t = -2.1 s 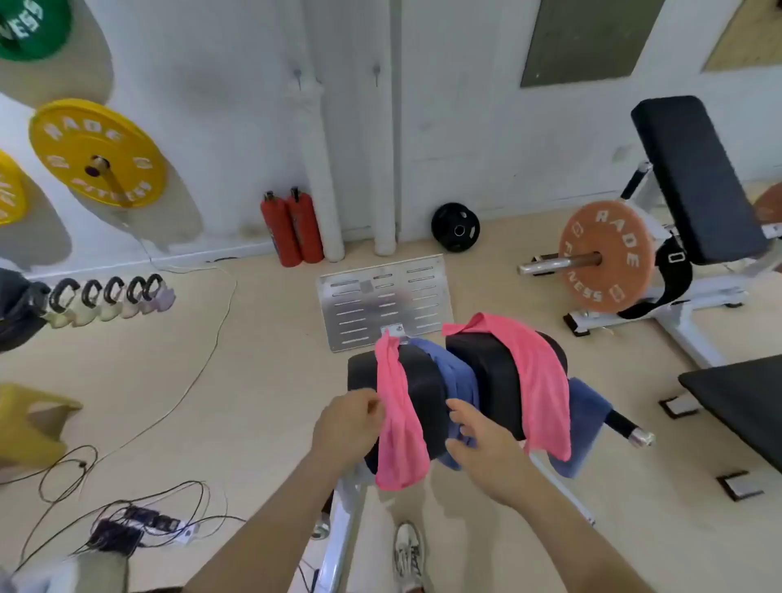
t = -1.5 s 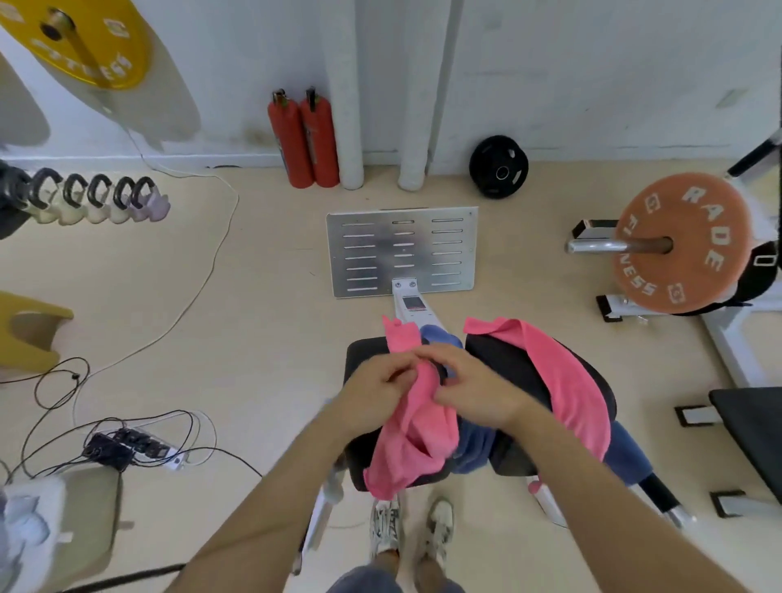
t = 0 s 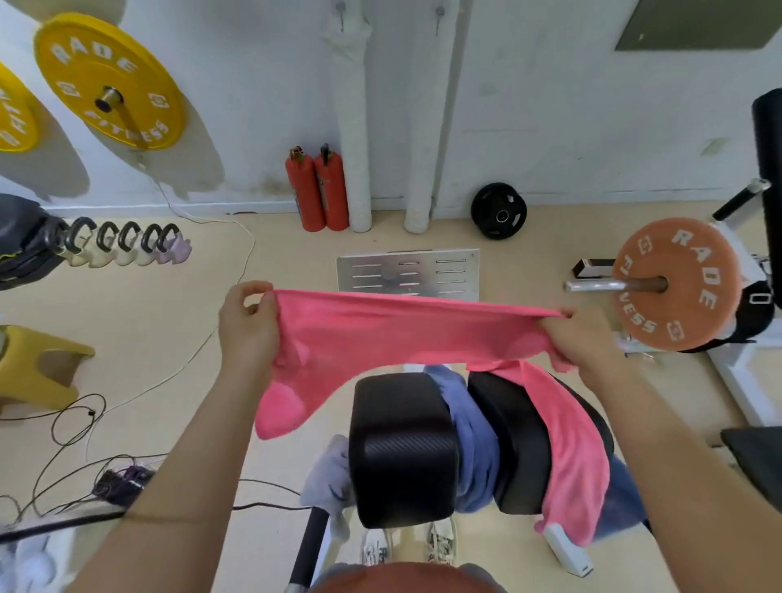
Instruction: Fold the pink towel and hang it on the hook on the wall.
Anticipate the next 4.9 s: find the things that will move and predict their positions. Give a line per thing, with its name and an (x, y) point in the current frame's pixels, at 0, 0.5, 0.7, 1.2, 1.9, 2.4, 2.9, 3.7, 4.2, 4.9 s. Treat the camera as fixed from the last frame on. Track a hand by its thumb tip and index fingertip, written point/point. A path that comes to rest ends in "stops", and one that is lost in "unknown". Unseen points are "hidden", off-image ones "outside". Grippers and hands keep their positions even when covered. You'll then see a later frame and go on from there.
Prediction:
pink towel: (391, 335) (413, 406) (420, 399) (435, 415) (457, 359) (425, 409) (441, 373) (467, 352) (464, 367) (423, 356)
left hand: (270, 300)/(273, 287) (387, 377)/(409, 338) (415, 379)/(429, 338) (428, 360)/(433, 353) (413, 300)/(438, 300) (473, 299)/(484, 280) (456, 287)/(462, 274) (344, 379)/(338, 376) (359, 413)/(358, 422) (322, 429)/(304, 430)
right hand: (545, 327)/(544, 332) (407, 386)/(411, 356) (424, 377)/(425, 351) (443, 367)/(443, 353) (512, 304)/(504, 307) (481, 300)/(459, 283) (462, 304)/(444, 283) (575, 290)/(559, 291) (543, 273)/(532, 280) (528, 377)/(513, 397)

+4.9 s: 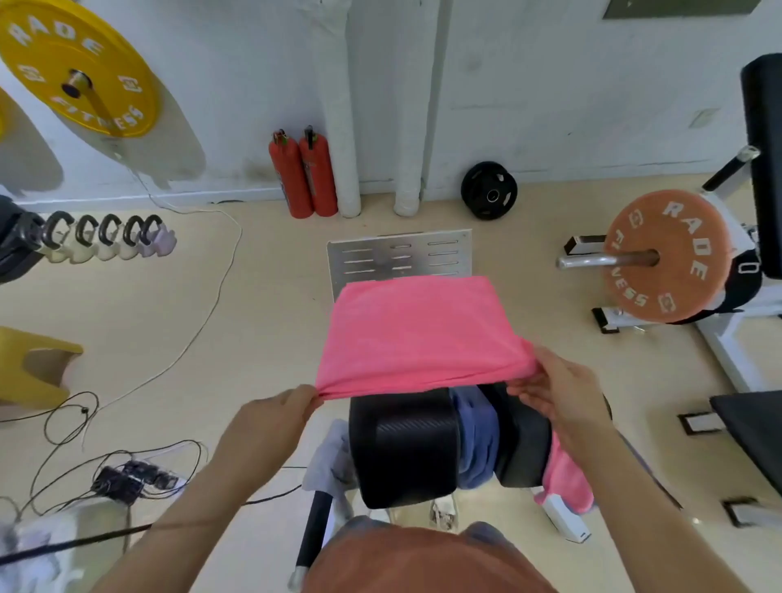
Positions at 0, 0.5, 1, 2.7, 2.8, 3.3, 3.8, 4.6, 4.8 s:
pink towel: (422, 336) (413, 412) (410, 420) (428, 394) (437, 387) (412, 389) (427, 372) (431, 370) (423, 372)
left hand: (321, 414)/(303, 416) (332, 469)/(332, 456) (314, 473)/(326, 458) (372, 413)/(377, 407) (392, 396)/(401, 385) (433, 338)/(444, 320) (428, 323)/(436, 299) (382, 315)/(377, 307) (389, 325)/(381, 310)
right hand: (528, 352)/(513, 372) (498, 459)/(495, 453) (494, 484)/(489, 466) (504, 387)/(509, 378) (488, 353)/(491, 338) (442, 316)/(456, 293) (490, 320)/(466, 326) (491, 363)/(507, 365) (488, 329)/(492, 341)

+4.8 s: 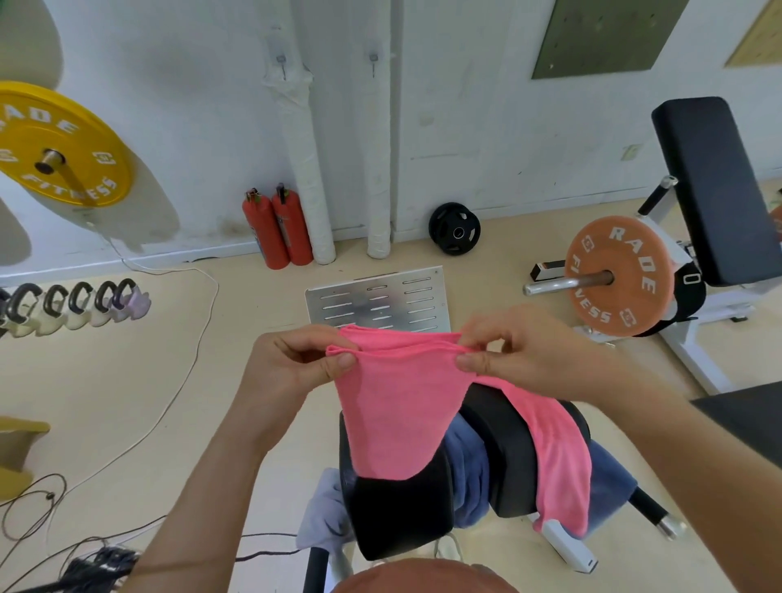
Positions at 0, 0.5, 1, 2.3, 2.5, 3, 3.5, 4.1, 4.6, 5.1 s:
pink towel: (400, 401) (395, 396) (408, 399) (384, 449) (381, 448) (377, 456) (389, 461) (383, 448) (392, 450) (383, 416)
left hand: (365, 361)/(357, 349) (356, 358)/(353, 354) (355, 367)/(352, 368) (353, 515)/(369, 507) (388, 555)/(387, 487) (403, 532)/(410, 514) (353, 439)/(348, 453) (344, 441)/(343, 442) (391, 499)/(390, 474) (405, 491)/(394, 437)
right hand: (454, 356)/(459, 366) (450, 350)/(445, 356) (459, 355)/(443, 357) (428, 498)/(416, 495) (428, 502)/(416, 500) (406, 446)/(391, 444) (370, 418)/(348, 427) (349, 407)/(335, 408) (388, 415)/(393, 412) (385, 360)/(372, 360)

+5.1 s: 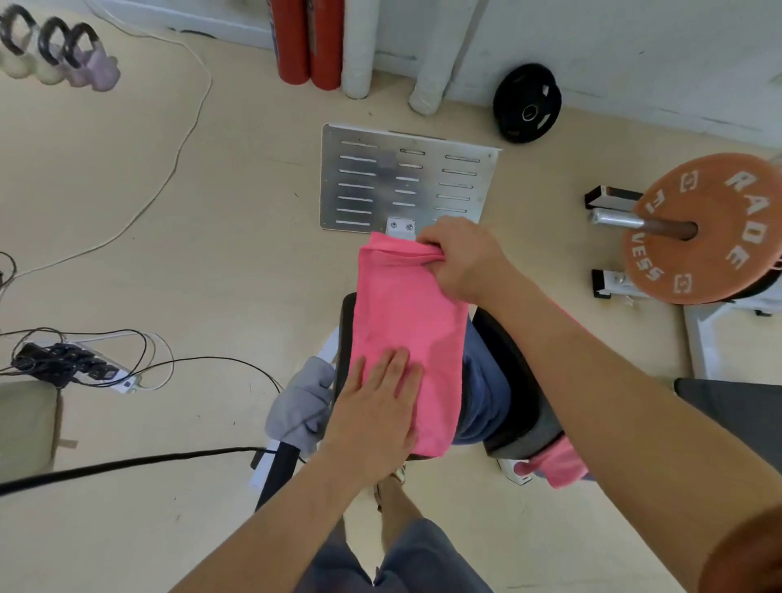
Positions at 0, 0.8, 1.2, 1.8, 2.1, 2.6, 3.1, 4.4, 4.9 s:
pink towel: (409, 336) (410, 357) (476, 366) (632, 479) (565, 514) outside hidden hidden hidden
left hand: (411, 428)/(415, 363) (397, 428)/(408, 393) (505, 432)/(540, 400) (605, 456)/(603, 411) (643, 469)/(648, 395) (461, 541)/(456, 448) unknown
right hand: (434, 264)/(417, 258) (443, 362)/(431, 336) (471, 348)/(487, 248) (601, 381)/(711, 242) (694, 522)/(633, 417) outside unknown

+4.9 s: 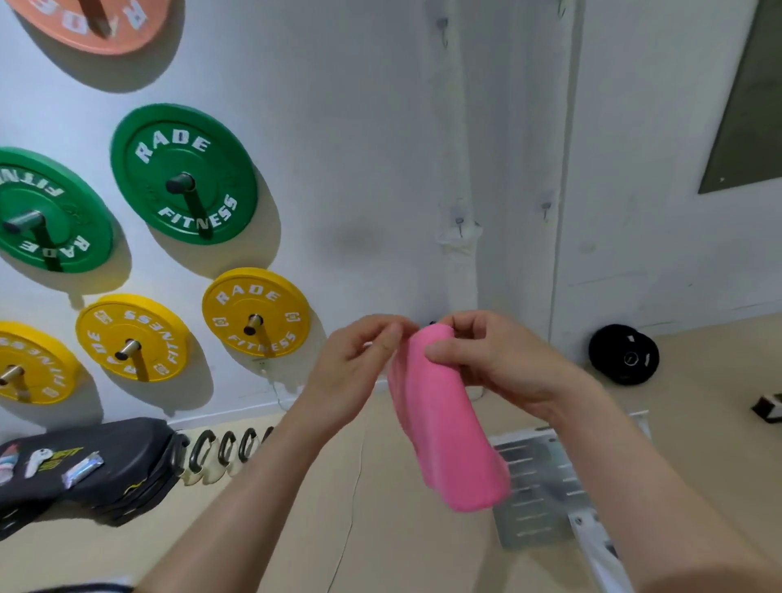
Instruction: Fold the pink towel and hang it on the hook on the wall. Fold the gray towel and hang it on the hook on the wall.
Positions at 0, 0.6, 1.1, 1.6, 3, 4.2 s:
pink towel: (442, 418) (409, 237) (441, 174) (454, 87) (442, 76) (447, 66)
left hand: (396, 340)/(414, 341) (412, 210)/(414, 221) (437, 134)/(446, 150) (447, 44)/(455, 53) (438, 57)/(445, 39) (472, 105)/(479, 103)
right hand: (421, 362)/(422, 359) (410, 212)/(407, 220) (445, 137)/(441, 158) (455, 43)/(443, 55) (446, 54)/(446, 53) (482, 97)/(477, 95)

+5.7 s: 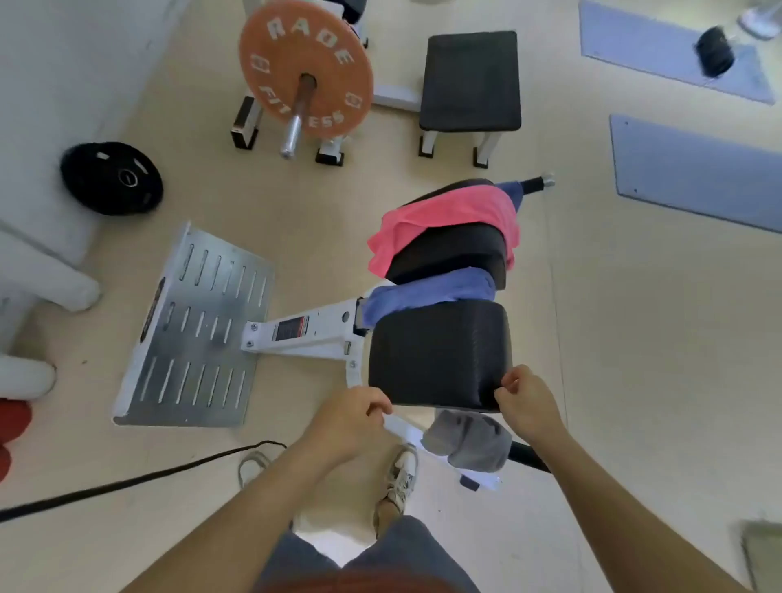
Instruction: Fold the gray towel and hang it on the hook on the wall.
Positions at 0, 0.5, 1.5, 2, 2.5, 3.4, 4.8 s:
gray towel: (468, 440) (479, 435) (550, 418) (455, 345) (496, 219) (487, 347) (478, 327)
left hand: (373, 406)/(389, 409) (511, 473)/(489, 430) (558, 349)/(527, 389) (392, 320)/(383, 342) (347, 221)/(366, 195) (441, 411)/(432, 409) (434, 363)/(439, 365)
right hand: (502, 390)/(502, 385) (509, 451)/(499, 431) (549, 370)/(529, 364) (576, 269)/(551, 280) (723, 128)/(693, 99) (611, 346)/(590, 338) (497, 354)/(487, 362)

